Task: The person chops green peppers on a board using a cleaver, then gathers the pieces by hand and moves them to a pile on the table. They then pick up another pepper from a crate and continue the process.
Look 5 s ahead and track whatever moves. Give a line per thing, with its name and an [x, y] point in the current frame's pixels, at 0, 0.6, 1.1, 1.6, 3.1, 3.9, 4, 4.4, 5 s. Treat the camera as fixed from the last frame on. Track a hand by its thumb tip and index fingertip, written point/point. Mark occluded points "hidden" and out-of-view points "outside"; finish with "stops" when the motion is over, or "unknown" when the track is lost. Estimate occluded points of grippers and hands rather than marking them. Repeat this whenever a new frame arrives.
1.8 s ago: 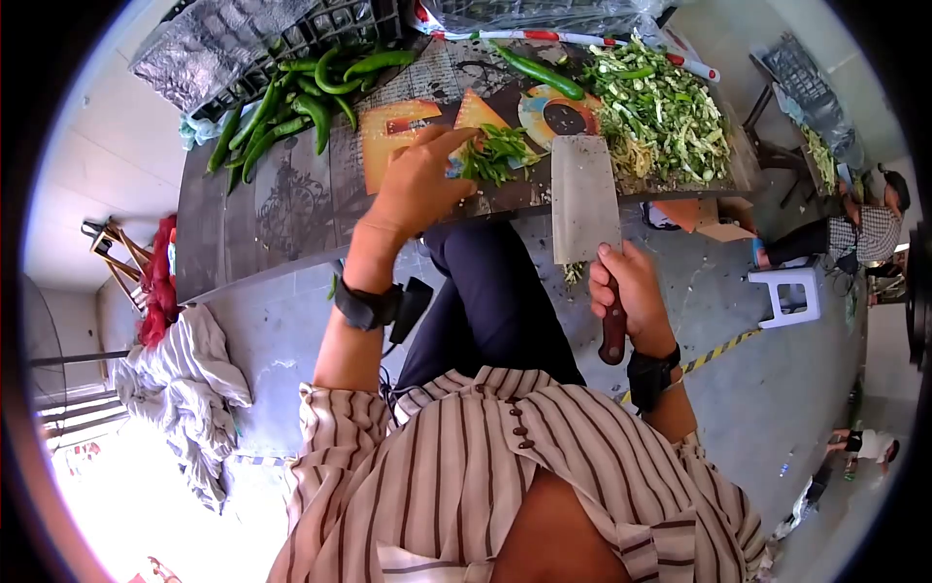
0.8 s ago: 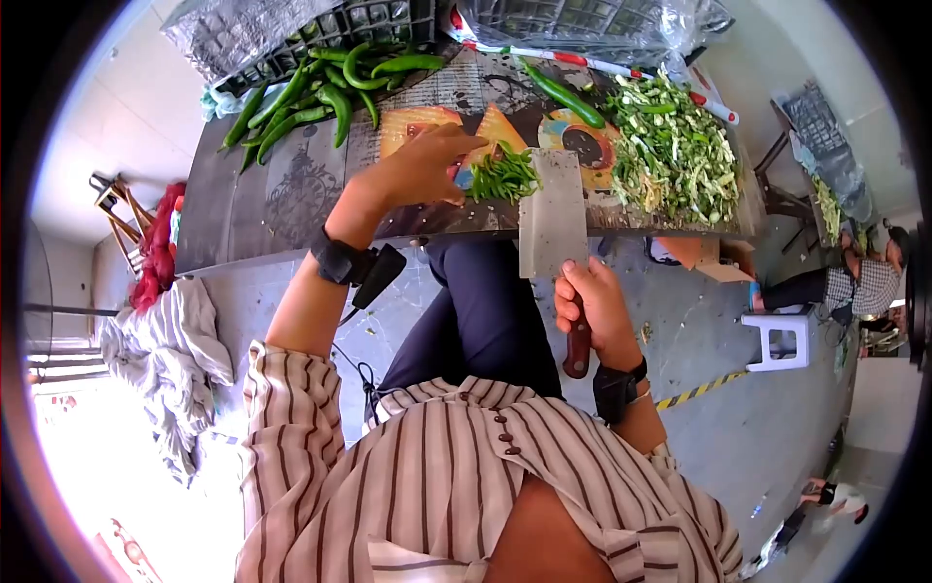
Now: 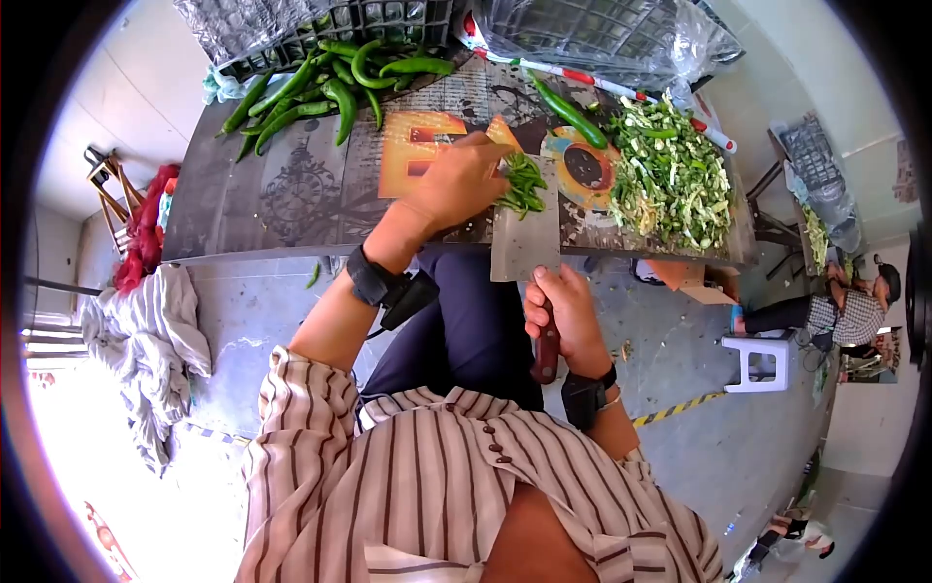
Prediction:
cleaver with dark red handle: [526, 238] [525, 239] [530, 233] [561, 191] [535, 259] [584, 214] [615, 159] [669, 74] [676, 42]
bunch of sliced green pepper strips: [520, 184] [519, 185] [519, 181] [546, 139] hidden hidden hidden hidden hidden
left hand: [500, 183]/[509, 149] [489, 171]/[508, 158] [386, 174]/[401, 149] [389, 182]/[400, 159] [488, 202]/[492, 196] [414, 185]/[411, 183] stops
right hand: [539, 267]/[538, 277] [537, 268]/[536, 276] [547, 259]/[544, 278] [581, 226]/[580, 244] [557, 299]/[562, 313] [604, 270]/[604, 282] [645, 211]/[655, 243] [692, 108]/[689, 126] [688, 60]/[682, 72]

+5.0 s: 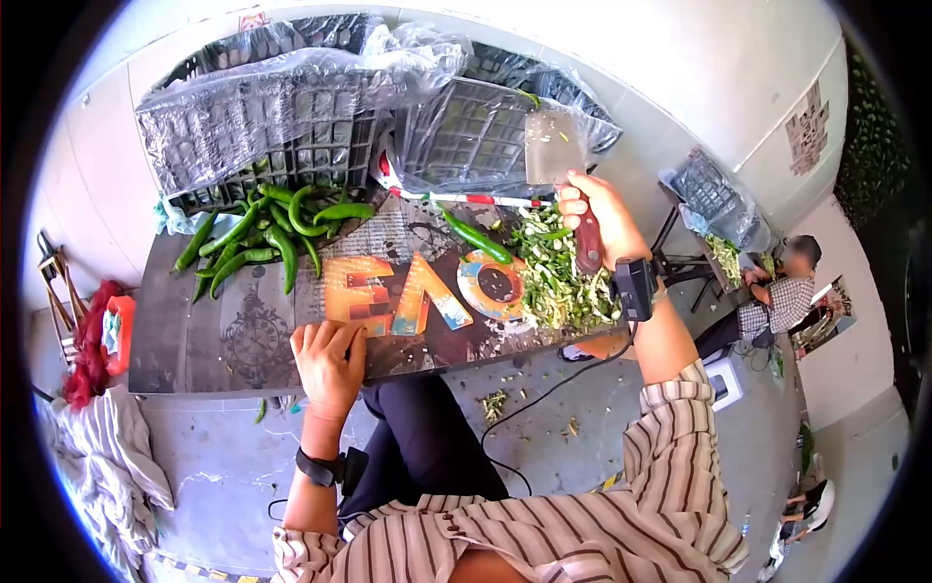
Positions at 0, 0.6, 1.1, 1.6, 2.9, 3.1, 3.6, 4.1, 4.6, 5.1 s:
cleaver with dark red handle: [558, 157] [558, 144] [574, 119] [543, 287] [562, 331] [558, 333] [536, 328] [516, 336] [524, 294] [479, 304]
curved whole green pepper: [294, 214] [294, 214] [294, 214] [294, 214] [393, 237] [435, 288] [451, 317] [447, 316] [440, 315] [431, 322]
left hand: [357, 330]/[356, 330] [357, 331]/[356, 329] [357, 331]/[355, 329] [358, 335]/[357, 328] [394, 263]/[398, 241] [447, 313]/[460, 293] [478, 345]/[488, 339] [478, 347]/[486, 336] [465, 349]/[474, 338] [448, 357]/[456, 346]
right hand: [569, 172]/[565, 183] [574, 162]/[569, 175] [585, 137]/[587, 145] [561, 320]/[565, 332] [573, 371]/[576, 383] [570, 374]/[571, 385] [564, 375]/[564, 333] [557, 372]/[539, 328] [547, 332]/[545, 289] [511, 344]/[505, 298]

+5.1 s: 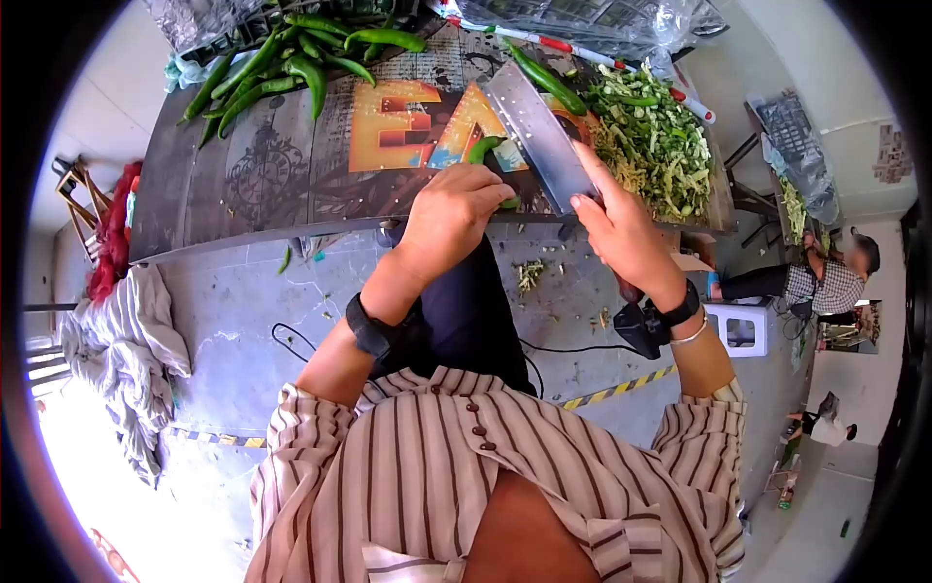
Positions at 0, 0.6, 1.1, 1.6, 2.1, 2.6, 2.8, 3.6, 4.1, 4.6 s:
cleaver with dark red handle: [545, 146] [519, 141] [509, 115] [620, 167] [551, 148] [518, 148] [512, 149] [503, 155] [502, 162] [496, 166]
curved whole green pepper: [481, 156] [476, 157] [461, 153] [438, 152] [428, 148] [423, 153] stops
left hand: [494, 205]/[507, 192] [491, 205]/[504, 191] [483, 197]/[498, 185] [456, 188]/[463, 166] [454, 187]/[456, 170] [451, 192]/[448, 179] [451, 192]/[448, 178] [448, 196]/[447, 186] stops
right hand: [575, 202]/[577, 146] [559, 188]/[550, 129] [535, 153]/[530, 108] [633, 213]/[643, 170] [561, 214]/[560, 184] [529, 221]/[532, 225] [523, 221]/[525, 228] [518, 229]/[525, 233] [521, 239]/[529, 238] [521, 241]/[529, 242]

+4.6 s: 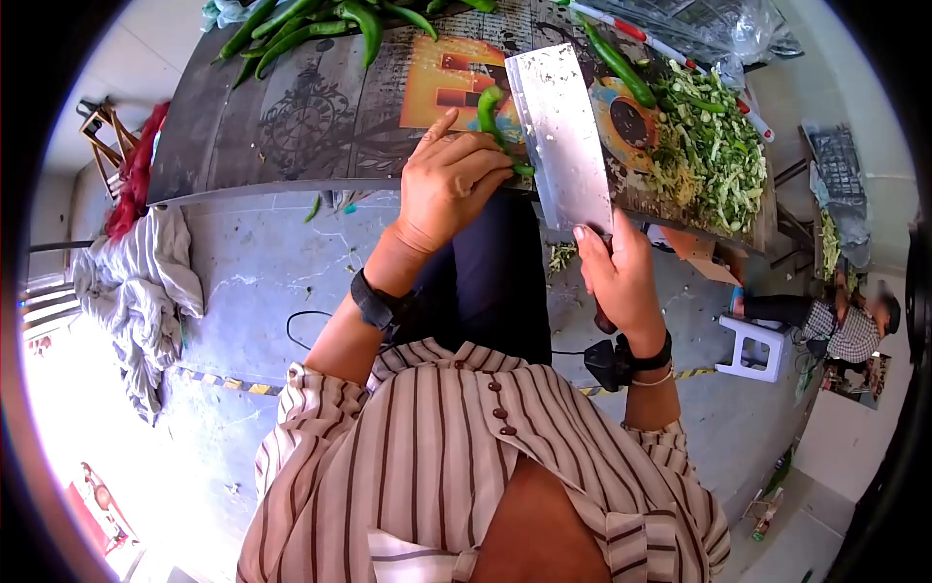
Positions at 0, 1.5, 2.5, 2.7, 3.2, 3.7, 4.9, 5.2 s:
cleaver with dark red handle: [562, 146] [550, 144] [536, 125] [533, 120] [525, 105] [522, 95] [518, 84] [514, 79]
left hand: [503, 173]/[504, 162] [500, 170]/[502, 162] [501, 170]/[499, 160] [498, 168]/[499, 158] [500, 167]/[500, 156] [467, 124]/[466, 104] [466, 102]/[451, 92] [464, 101]/[448, 91]
right hand: [577, 229]/[585, 231] [562, 228]/[576, 234] [551, 210]/[566, 214] [548, 204]/[566, 211] [541, 187]/[566, 197] [538, 176]/[561, 187] [532, 166]/[551, 172] [528, 158]/[548, 165]

